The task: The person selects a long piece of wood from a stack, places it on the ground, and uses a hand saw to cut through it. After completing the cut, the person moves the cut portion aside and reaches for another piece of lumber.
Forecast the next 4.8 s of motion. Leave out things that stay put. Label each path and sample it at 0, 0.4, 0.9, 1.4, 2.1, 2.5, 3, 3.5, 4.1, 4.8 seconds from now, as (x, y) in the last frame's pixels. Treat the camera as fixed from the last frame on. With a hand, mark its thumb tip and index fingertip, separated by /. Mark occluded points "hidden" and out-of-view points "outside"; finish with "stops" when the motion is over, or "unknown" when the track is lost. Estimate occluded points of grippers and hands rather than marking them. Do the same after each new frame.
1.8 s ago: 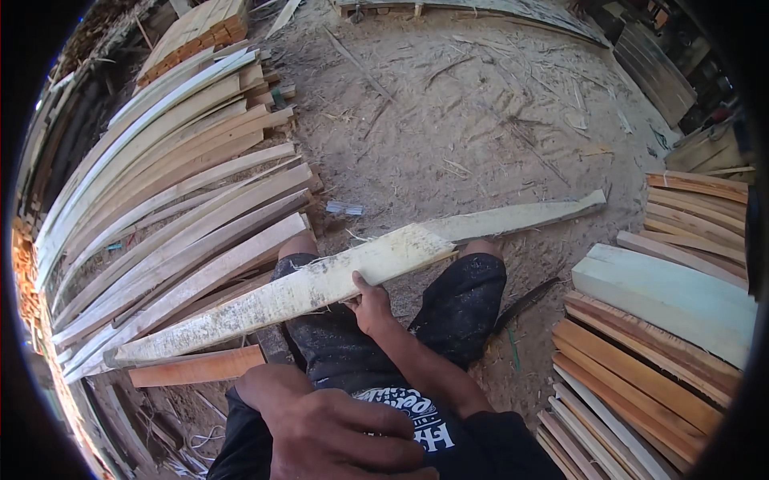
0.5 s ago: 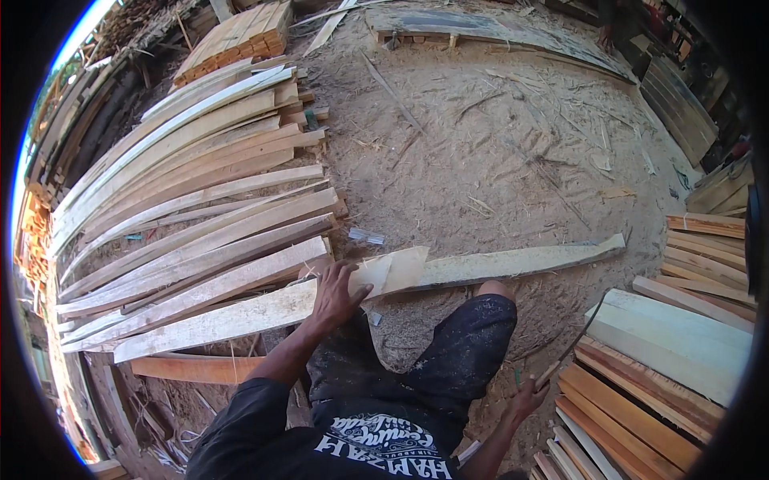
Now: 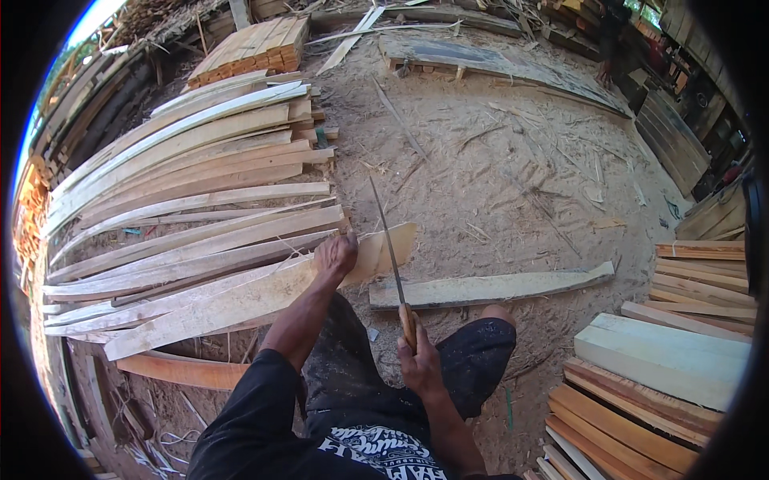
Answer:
hand saw: (394, 266) (394, 261) (397, 247) (390, 248) (396, 257) (395, 249) (401, 258) (414, 249) (410, 319) (411, 299)
right hand: (404, 339)/(416, 317) (383, 303)/(393, 285) (384, 304)/(394, 286) (378, 298)/(386, 280) (397, 369)/(408, 342) (376, 308)/(386, 289) (379, 319)/(389, 299) (387, 334)/(395, 315) (414, 408)/(426, 382) (395, 354)/(405, 331)

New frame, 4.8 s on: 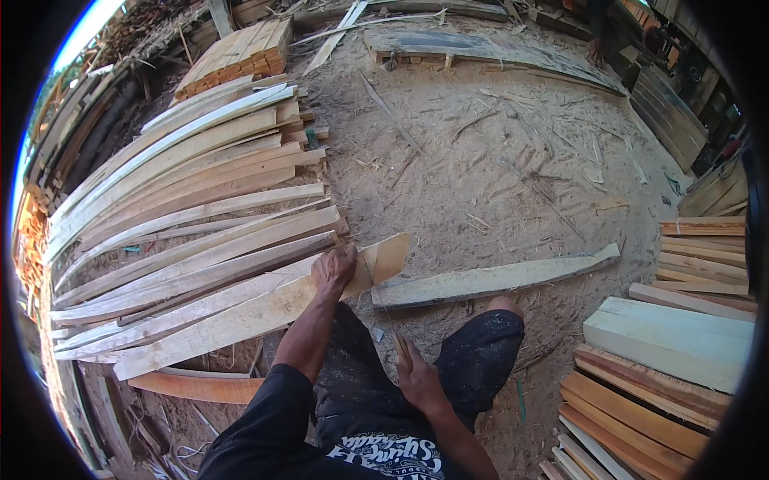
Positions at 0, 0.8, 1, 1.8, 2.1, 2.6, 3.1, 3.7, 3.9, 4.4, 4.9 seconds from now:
pale plank with bark edge: (262, 313) (259, 312) (259, 312) (251, 317) (248, 318) (248, 369) (242, 366) (116, 336) (30, 239) (261, 334) (290, 360)
hand saw: (392, 324) (395, 344) (396, 340) (397, 351) (410, 346) (526, 339) hidden hidden hidden hidden hidden
left hand: (351, 243)/(341, 259) (348, 246)/(340, 261) (353, 246)/(344, 262) (350, 240)/(340, 255) (353, 245)/(341, 262) (302, 321)/(292, 319) (216, 371)/(223, 374) (145, 365)/(156, 320) (52, 309)/(69, 255) (252, 347)/(237, 335) (228, 345)/(227, 334)
right hand: (398, 357)/(408, 332) (405, 391)/(416, 366) (405, 376)/(416, 354) (406, 386)/(414, 365) (432, 386)/(434, 369) (508, 370)/(525, 358) (431, 322)/(448, 294) (382, 300)/(388, 279) (320, 291)/(325, 227) (507, 207)/(484, 189) (350, 358)/(348, 343)

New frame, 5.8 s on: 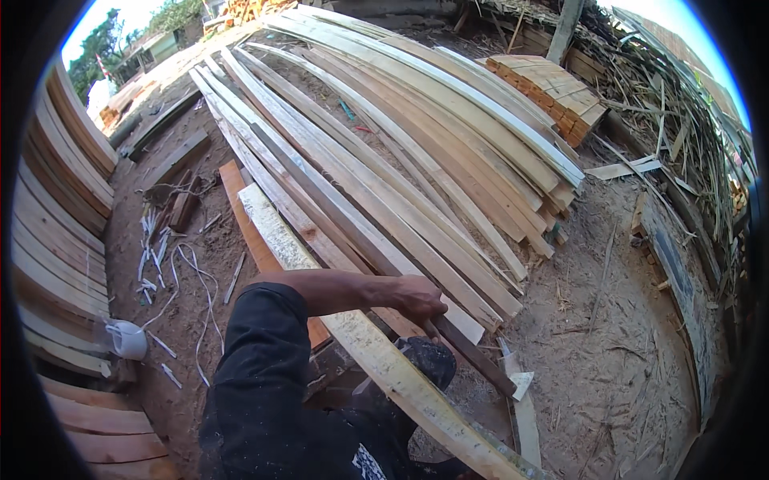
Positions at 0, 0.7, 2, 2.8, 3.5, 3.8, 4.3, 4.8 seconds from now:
pale plank with bark edge: (367, 346) (396, 388) (483, 381) (483, 366) (478, 360) (483, 361) (477, 357) (475, 347)
hand saw: hidden hidden outside (518, 403) (525, 393) (485, 431) (485, 436) (491, 451)
thin dark measuring stick: (379, 262) (380, 366) (448, 362) (428, 337) (431, 337) (431, 332) (432, 363) (432, 363)
left hand: (433, 340)/(427, 312) (392, 390)/(404, 369) (488, 400)/(497, 374) (496, 383)/(500, 357) (494, 378)/(494, 357) (487, 379)/(493, 354) (525, 370)/(505, 362) (529, 359)/(509, 354)
right hand: outside/(487, 471) (493, 477)/(490, 467) outside (505, 419)/(521, 409) (518, 405)/(525, 395) (448, 473)/(464, 463) (434, 475)/(462, 466) outside

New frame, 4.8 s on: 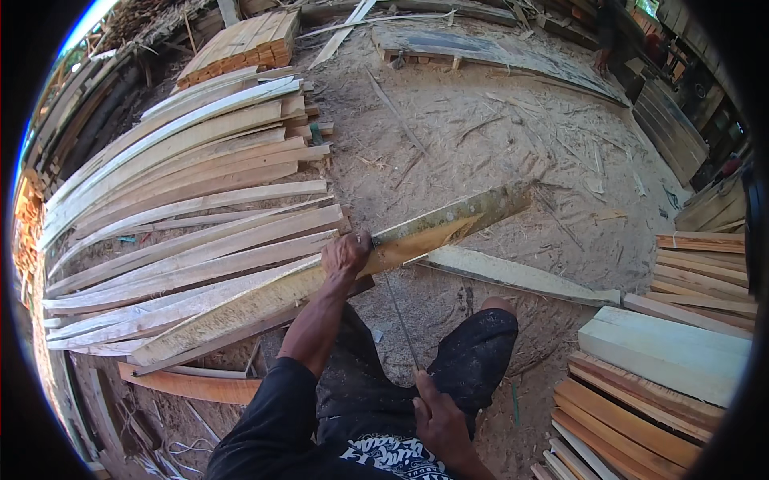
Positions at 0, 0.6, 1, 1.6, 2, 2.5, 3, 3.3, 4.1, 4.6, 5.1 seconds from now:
pale plank with bark edge: (322, 274) (318, 272) (319, 272) (314, 273) (314, 278) (310, 278) (306, 278) (294, 286) (252, 297) (259, 354) (252, 353)
hand saw: (402, 326) (398, 322) (401, 331) (398, 326) (399, 329) (400, 339) (395, 325) (380, 275) (398, 324) (525, 342) (527, 353)
left hand: (365, 232)/(354, 246) (361, 231)/(352, 245) (359, 230)/(348, 246) (355, 228)/(346, 244) (354, 232)/(346, 244) (352, 230)/(343, 243) (354, 231)/(343, 246) (356, 238)/(346, 252) (349, 228)/(342, 242) (377, 306)/(361, 318) (232, 354)/(214, 359)
right hand: (415, 398)/(423, 370) (410, 393)/(417, 362) (412, 400)/(418, 367) (409, 386)/(414, 356) (410, 397)/(415, 365) (408, 408)/(418, 380) (409, 402)/(415, 373) (381, 303)/(385, 276) (417, 392)/(426, 366) (499, 381)/(508, 368) (396, 317)/(397, 314)

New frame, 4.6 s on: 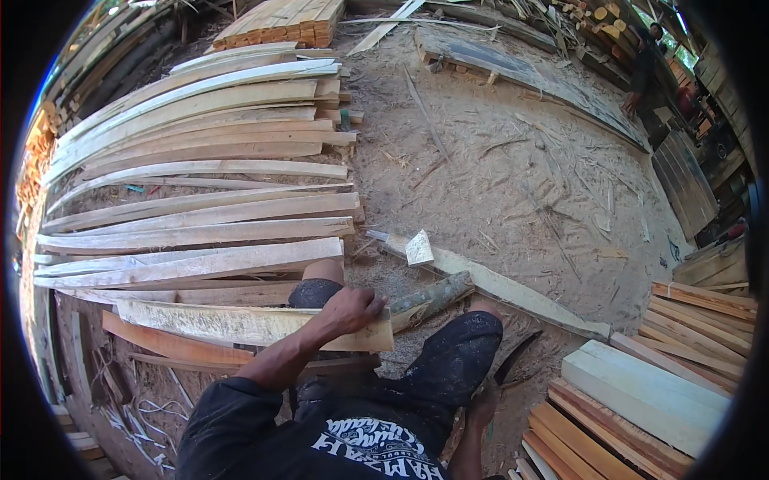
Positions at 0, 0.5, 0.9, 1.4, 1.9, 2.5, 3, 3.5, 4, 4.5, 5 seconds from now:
pale plank with bark edge: (258, 326) (247, 325) (244, 319) (270, 118) (236, 56) stops
small pale wood offcut: (419, 248) (419, 248) (419, 248) (419, 248) (419, 248) (415, 251) (495, 320) outside hidden hidden hidden
thin dark measuring stick: (240, 370) (240, 370) (240, 370) (240, 370) (240, 370) (240, 370) (240, 370) (240, 370) (240, 370) (221, 373) (223, 375)
left hand: (385, 299)/(366, 308) (225, 322)/(206, 324) (229, 322)/(237, 321) (323, 198)/(316, 187) (315, 286)/(320, 290) (302, 291)/(303, 306) (306, 287)/(303, 300) (307, 287)/(304, 295) (296, 300)/(297, 301) (242, 365)/(253, 367) (261, 368)/(269, 367)
right hand: (482, 392)/(493, 382) (399, 312)/(399, 310) (424, 306)/(425, 303) (463, 278)/(457, 289) (332, 193)/(334, 192) (417, 256)/(435, 247) (490, 332)/(504, 321) (670, 42)/(669, 53) (382, 261)/(385, 254) (401, 291)/(407, 289) (385, 301)/(391, 297)

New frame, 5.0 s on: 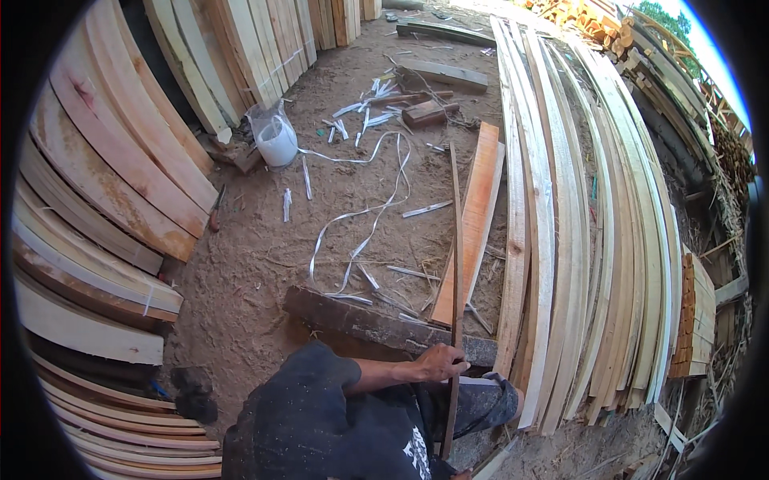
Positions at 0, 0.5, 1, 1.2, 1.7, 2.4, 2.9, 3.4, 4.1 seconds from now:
long wide pale board: (640, 204) (640, 204) (640, 204) (640, 204) (640, 204) (655, 287) (649, 285) (595, 300) (564, 327)
left hand: (468, 367)/(460, 366) (470, 377)/(463, 375) (494, 419)/(498, 403) (488, 427)/(512, 402) (548, 400)/(563, 378) (553, 391)/(560, 374) (554, 391)/(560, 375) (557, 321)/(569, 334) (553, 293)/(551, 316)
right hand: (466, 452)/(465, 454) (465, 457)/(465, 459) (460, 469)/(456, 473) (462, 469)/(458, 472) (469, 457)/(466, 458) (630, 386)/(647, 385) (619, 388)/(633, 382) outside/(520, 471) outside

